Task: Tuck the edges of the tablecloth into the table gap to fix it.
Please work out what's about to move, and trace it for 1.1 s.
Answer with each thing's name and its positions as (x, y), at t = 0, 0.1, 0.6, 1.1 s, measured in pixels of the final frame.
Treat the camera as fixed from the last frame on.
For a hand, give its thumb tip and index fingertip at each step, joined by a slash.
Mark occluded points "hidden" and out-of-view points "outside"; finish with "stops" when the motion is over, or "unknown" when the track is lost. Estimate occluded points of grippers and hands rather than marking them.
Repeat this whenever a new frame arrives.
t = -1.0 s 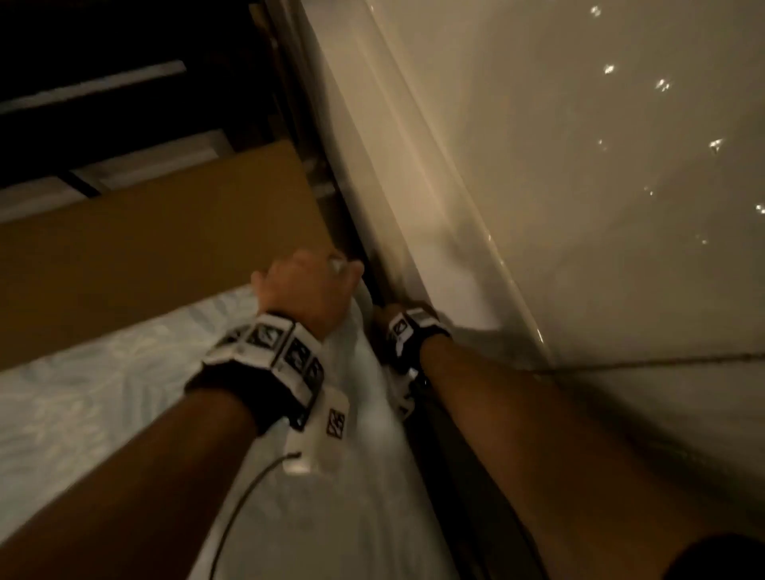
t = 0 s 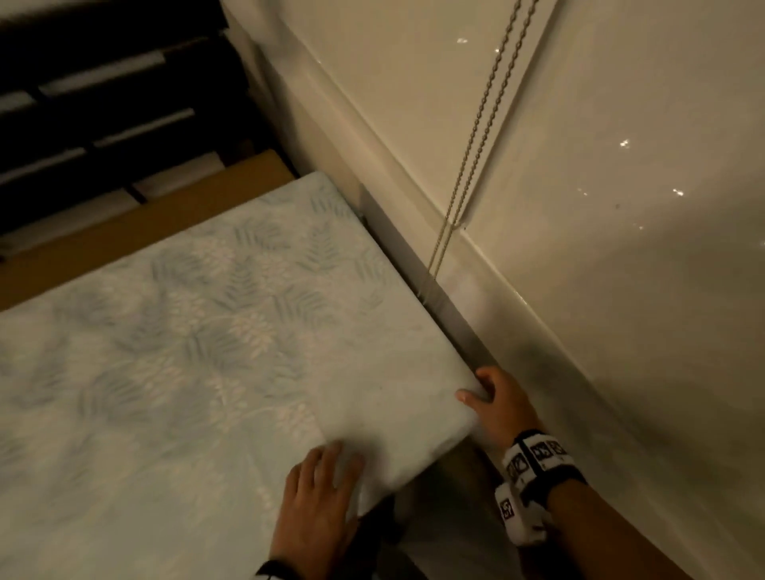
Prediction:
pale blue leaf-patterned tablecloth: (191, 383) (158, 406) (71, 503) (36, 516)
left hand: (357, 560)/(359, 484) (363, 554)/(365, 485) (355, 539)/(352, 491) outside
right hand: (458, 393)/(471, 378) (468, 385)/(477, 386) (469, 396)/(471, 385) (354, 523)/(356, 508)

